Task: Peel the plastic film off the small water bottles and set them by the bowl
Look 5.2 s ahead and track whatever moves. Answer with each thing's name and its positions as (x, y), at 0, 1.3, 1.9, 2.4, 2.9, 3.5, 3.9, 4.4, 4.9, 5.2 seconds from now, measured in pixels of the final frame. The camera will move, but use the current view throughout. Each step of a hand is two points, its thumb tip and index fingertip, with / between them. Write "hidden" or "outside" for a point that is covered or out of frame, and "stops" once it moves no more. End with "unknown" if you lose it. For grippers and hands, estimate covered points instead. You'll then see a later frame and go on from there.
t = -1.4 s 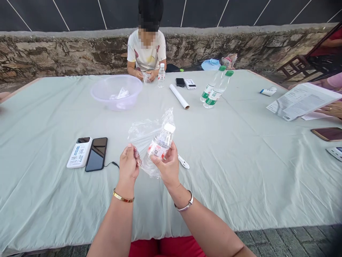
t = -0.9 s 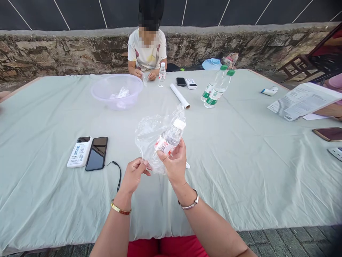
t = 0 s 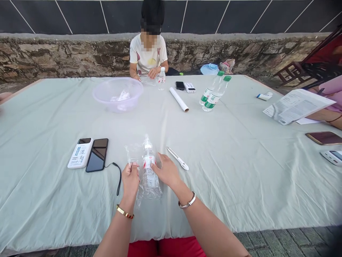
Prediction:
small water bottle with red label: (150, 167) (150, 170) (162, 165) (167, 163) (167, 156) (168, 116) (168, 105) stops
clear plastic film: (142, 173) (145, 175) (139, 170) (134, 167) (137, 163) (136, 153) (134, 152) (137, 196) (153, 172) (139, 161)
left hand: (137, 161)/(138, 168) (142, 160)/(142, 168) (120, 156)/(121, 163) (110, 157)/(111, 164) (120, 161)/(114, 154) (130, 166)/(133, 166) (138, 166)/(143, 168) (130, 171)/(132, 172) (139, 178)/(139, 188) (131, 158)/(133, 164)
right hand: (153, 164)/(154, 155) (176, 156)/(174, 148) (165, 158)/(165, 149) (164, 161)/(167, 152) (167, 157)/(168, 147) (164, 119)/(171, 113) (164, 109)/(174, 102) (146, 196)/(132, 199) (164, 155)/(163, 155) (150, 179)/(149, 177)

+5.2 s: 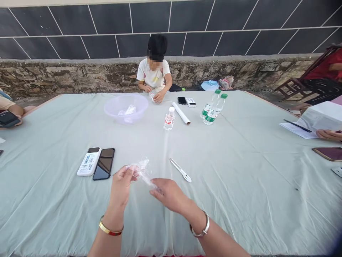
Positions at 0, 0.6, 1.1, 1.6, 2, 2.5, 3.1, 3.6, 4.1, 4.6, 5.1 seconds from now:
clear plastic film: (142, 172) (146, 176) (136, 160) (129, 110) (129, 110) (129, 110) (129, 110) (129, 110) (129, 110) hidden hidden
white utility knife: (181, 171) (181, 171) (181, 171) (181, 171) (181, 169) (196, 168) stops
left hand: (136, 168)/(137, 173) (142, 172)/(142, 173) (140, 154)/(139, 155) (142, 121)/(141, 122) (155, 174)/(157, 174) (155, 175)/(159, 175) (155, 175)/(159, 175) (154, 175)/(159, 175) (155, 176)/(159, 175) (156, 176)/(160, 175) (159, 181)/(164, 181)
right hand: (153, 189)/(151, 187) (148, 182)/(146, 170) (155, 175)/(153, 165) (155, 182)/(151, 178) (170, 173)/(167, 165) (189, 172)/(186, 161) (168, 173)/(168, 165) (168, 173)/(168, 165) (168, 173)/(167, 165) (162, 155)/(164, 149) (156, 122)/(161, 119)

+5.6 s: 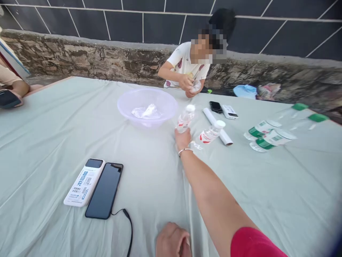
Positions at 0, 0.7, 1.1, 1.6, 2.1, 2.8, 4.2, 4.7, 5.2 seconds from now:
white utility knife: (254, 241) (254, 241) (224, 213) outside (221, 232) (230, 249) stops
right hand: (177, 130)/(185, 129) outside/(208, 242) (226, 219)/(224, 215) outside (217, 233)/(213, 216) (199, 251)/(194, 253) outside outside outside/(190, 236)

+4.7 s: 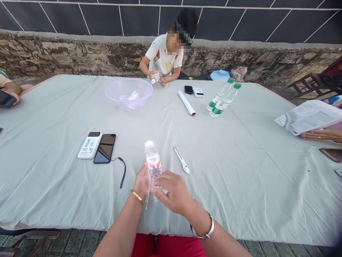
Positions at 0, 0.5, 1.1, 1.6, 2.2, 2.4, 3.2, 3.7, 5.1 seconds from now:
small water bottle with red label: (152, 163) (160, 162) (156, 166) (155, 165) (159, 165) (158, 165) (159, 164) (156, 164) (183, 149)
clear plastic film: (152, 175) (161, 185) (156, 184) (154, 181) (157, 177) (158, 175) (156, 176) (147, 177) (144, 161)
right hand: (152, 183)/(154, 188) (157, 171)/(160, 158) (157, 173)/(159, 158) (157, 175)/(160, 156) (164, 175)/(163, 158) (165, 176)/(163, 158) (161, 169)/(160, 159) (159, 167)/(158, 159) (179, 154)/(179, 147)

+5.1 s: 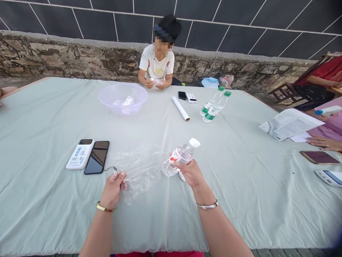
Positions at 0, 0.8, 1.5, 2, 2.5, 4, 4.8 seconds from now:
small water bottle with red label: (180, 158) (180, 131) (174, 121) (168, 82) stops
clear plastic film: (139, 170) (133, 157) (132, 167) (139, 191) (148, 178) (133, 116) hidden
left hand: (125, 171)/(123, 176) (129, 173)/(126, 179) (154, 182)/(150, 193) (137, 174)/(132, 185) (128, 181)/(124, 193) (132, 111)/(134, 110) (155, 162)/(154, 162)
right hand: (175, 162)/(175, 154) (174, 134)/(182, 131) (166, 132)/(173, 125) (145, 205)/(139, 199) (170, 169)/(171, 175) (157, 183)/(152, 182) (187, 184)/(184, 175)

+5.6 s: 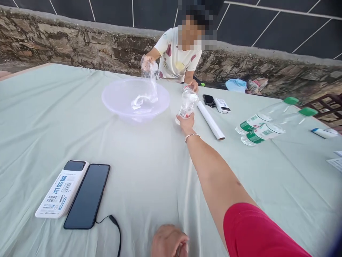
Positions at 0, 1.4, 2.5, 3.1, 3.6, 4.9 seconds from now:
small water bottle with red label: (187, 105) outside outside outside outside outside
clear plastic film: (187, 105) outside outside outside outside outside
white utility knife: hidden (223, 242) (230, 248) outside stops
right hand: (179, 115)/(187, 115) (218, 239)/(215, 228) (224, 244)/(213, 229) outside outside (196, 241)/outside

